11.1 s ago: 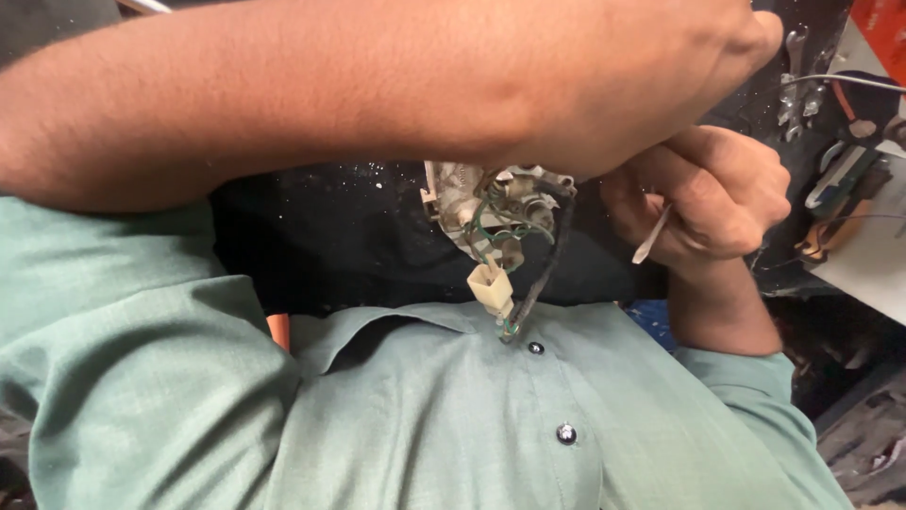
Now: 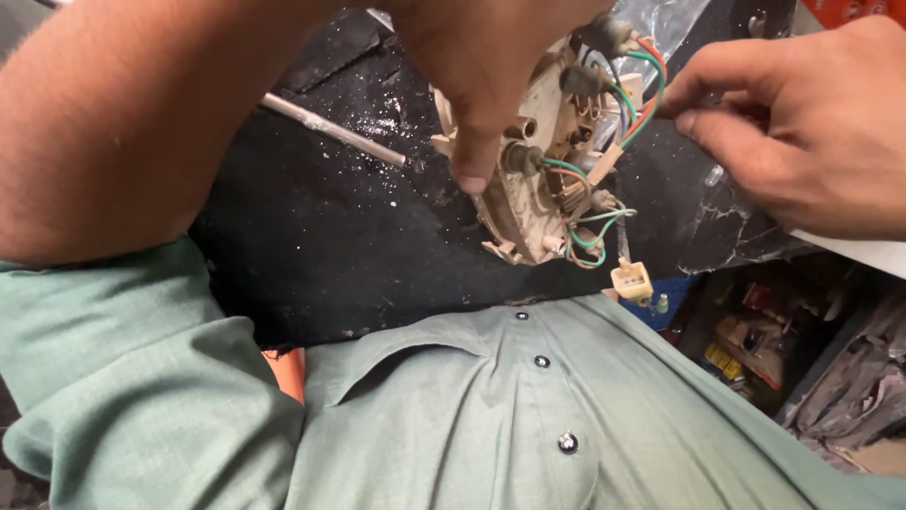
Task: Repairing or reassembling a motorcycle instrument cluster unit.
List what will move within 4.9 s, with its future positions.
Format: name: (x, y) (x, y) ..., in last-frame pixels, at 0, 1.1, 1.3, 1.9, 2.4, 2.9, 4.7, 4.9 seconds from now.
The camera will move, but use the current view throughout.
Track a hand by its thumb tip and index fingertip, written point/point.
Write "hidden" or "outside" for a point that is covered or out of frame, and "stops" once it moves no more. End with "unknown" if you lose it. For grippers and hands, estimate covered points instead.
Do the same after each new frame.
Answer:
motorcycle instrument cluster with wiring: (535, 142) (542, 148) (540, 146) (557, 147) (610, 165) (579, 166) (555, 122) (567, 123)
red-handled flat screwdriver: hidden hidden (799, 89) (823, 136) (730, 129) (687, 113) hidden hidden
left hand: (467, 180)/(517, 83) (462, 169)/(564, 41) (461, 163)/(586, 38) (473, 154)/(592, 38) (518, 195)/(722, 64) (504, 192)/(695, 64) unknown

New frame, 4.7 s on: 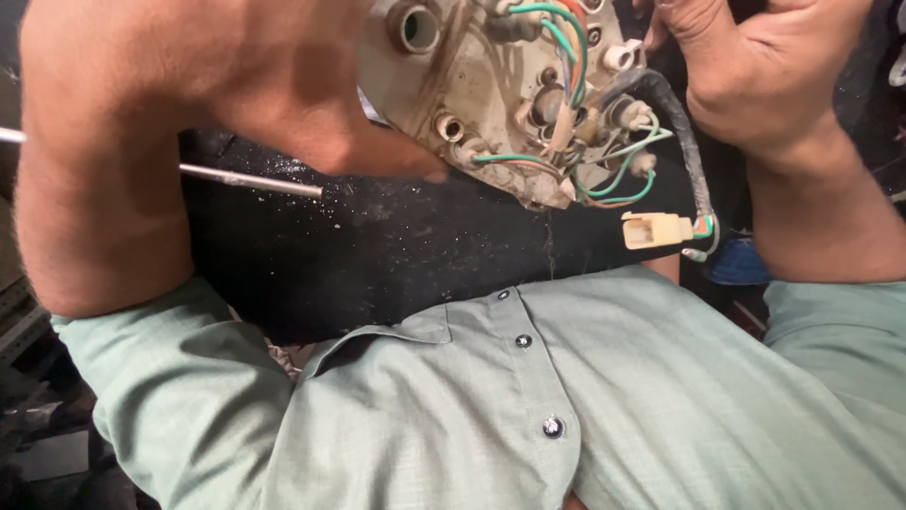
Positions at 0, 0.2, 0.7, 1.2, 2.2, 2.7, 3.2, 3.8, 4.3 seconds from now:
motorcycle instrument cluster with wiring: (503, 78) (518, 75) (552, 76) outside hidden hidden outside (525, 59) (560, 47)
red-handled flat screwdriver: hidden hidden outside outside outside outside outside (770, 6) (732, 57)
right hand: outside/(658, 26) outside/(668, 19) outside outside outside outside (797, 14)/outside (639, 179)/(731, 47) (613, 158)/(685, 81)

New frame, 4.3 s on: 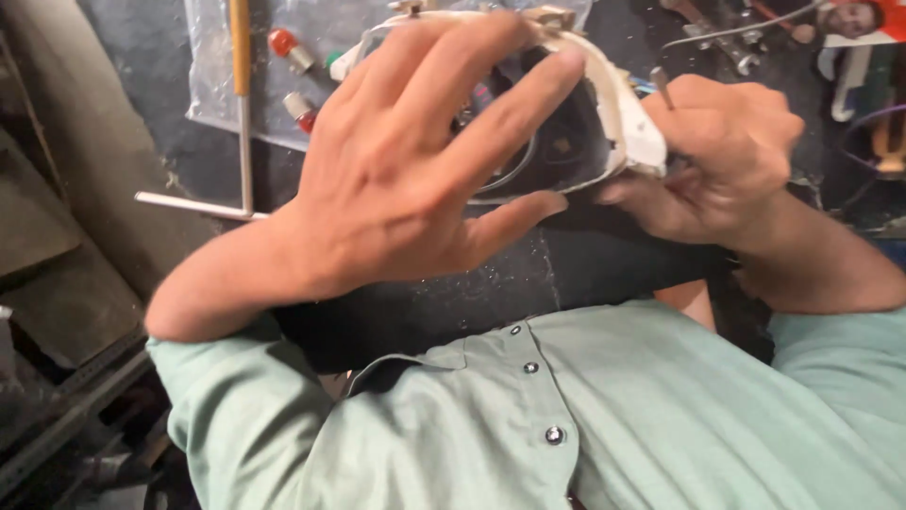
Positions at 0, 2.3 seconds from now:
motorcycle instrument cluster with wiring: (517, 106) (457, 147)
left hand: (510, 203)/(553, 64) (457, 212)/(445, 80)
right hand: (587, 187)/(632, 119) (550, 75)/(558, 49)

